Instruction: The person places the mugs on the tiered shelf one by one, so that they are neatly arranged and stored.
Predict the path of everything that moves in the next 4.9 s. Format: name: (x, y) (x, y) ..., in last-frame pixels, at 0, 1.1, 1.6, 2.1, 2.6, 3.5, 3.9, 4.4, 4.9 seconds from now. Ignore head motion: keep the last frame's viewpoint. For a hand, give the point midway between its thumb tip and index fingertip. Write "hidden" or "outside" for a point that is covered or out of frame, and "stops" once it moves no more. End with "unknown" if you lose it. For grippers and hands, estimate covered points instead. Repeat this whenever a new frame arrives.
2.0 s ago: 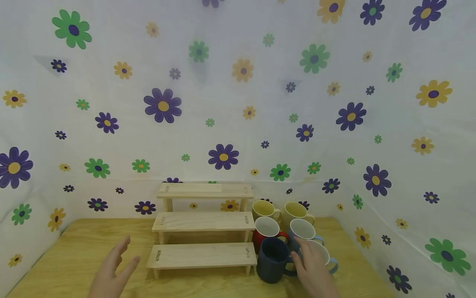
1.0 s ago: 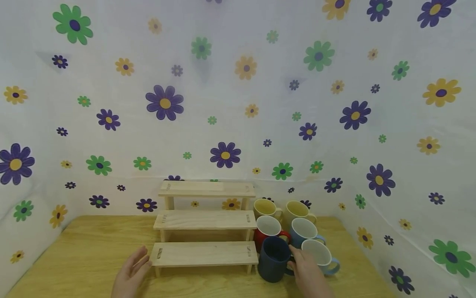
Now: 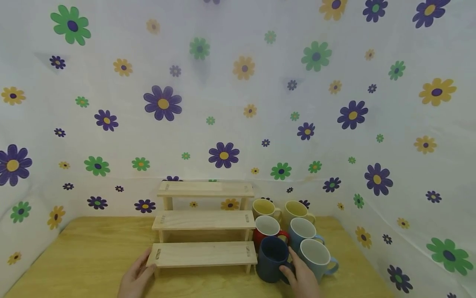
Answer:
dark blue mug: (272, 259) (272, 259) (272, 262) (271, 245) (250, 224) (209, 194) (195, 187) (183, 180) (180, 176)
right hand: (284, 253) (284, 252) (284, 251) (284, 235) (265, 213) (224, 181) (211, 173) (198, 166) (194, 162)

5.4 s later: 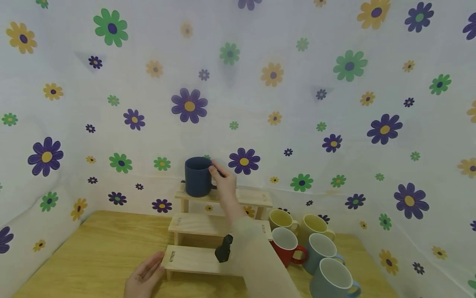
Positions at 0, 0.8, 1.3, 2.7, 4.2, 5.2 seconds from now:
right hand: (214, 162) (218, 165) (225, 182) (272, 245) (339, 267) (342, 269)

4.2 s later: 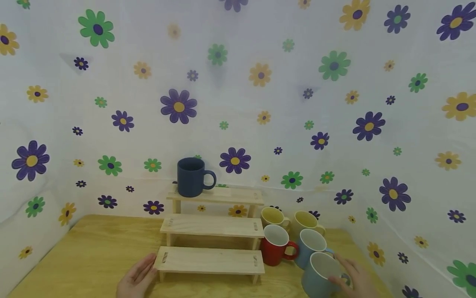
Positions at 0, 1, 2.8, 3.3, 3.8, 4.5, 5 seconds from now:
light blue mug: (322, 275) (321, 274) hidden (302, 276) (296, 272) (290, 252) (273, 220)

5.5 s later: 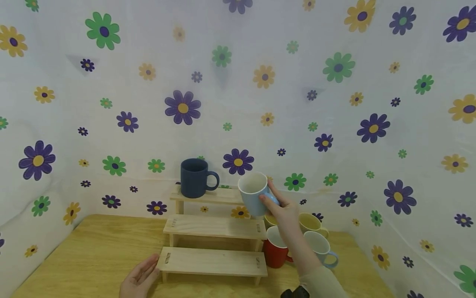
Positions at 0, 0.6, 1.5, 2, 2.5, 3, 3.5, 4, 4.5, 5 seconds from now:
light blue mug: (255, 194) (242, 182) stops
right hand: (266, 186) (251, 172) (253, 170) (256, 172) (257, 177) (263, 188) (273, 206) (280, 224) (285, 233) (285, 237)

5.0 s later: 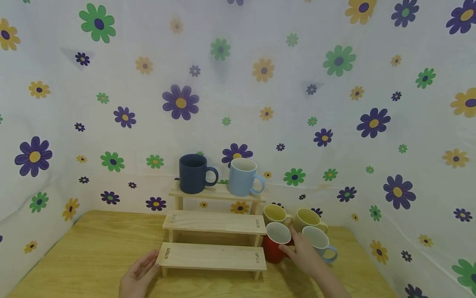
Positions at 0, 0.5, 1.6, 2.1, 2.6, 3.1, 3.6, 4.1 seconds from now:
red mug: (277, 243) (276, 245) (276, 246) (276, 246) (277, 247) (284, 245) (267, 239) (240, 229)
right hand: (284, 232) (284, 236) (283, 238) (284, 236) (285, 237) (292, 235) (277, 230) (251, 218)

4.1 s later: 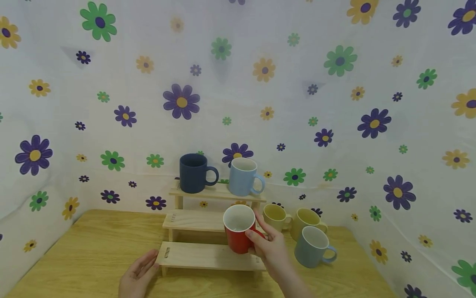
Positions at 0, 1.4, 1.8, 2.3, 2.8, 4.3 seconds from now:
red mug: (240, 228) (188, 206) stops
right hand: (251, 218) (200, 193) (199, 193) (201, 194) (202, 194) (240, 218)

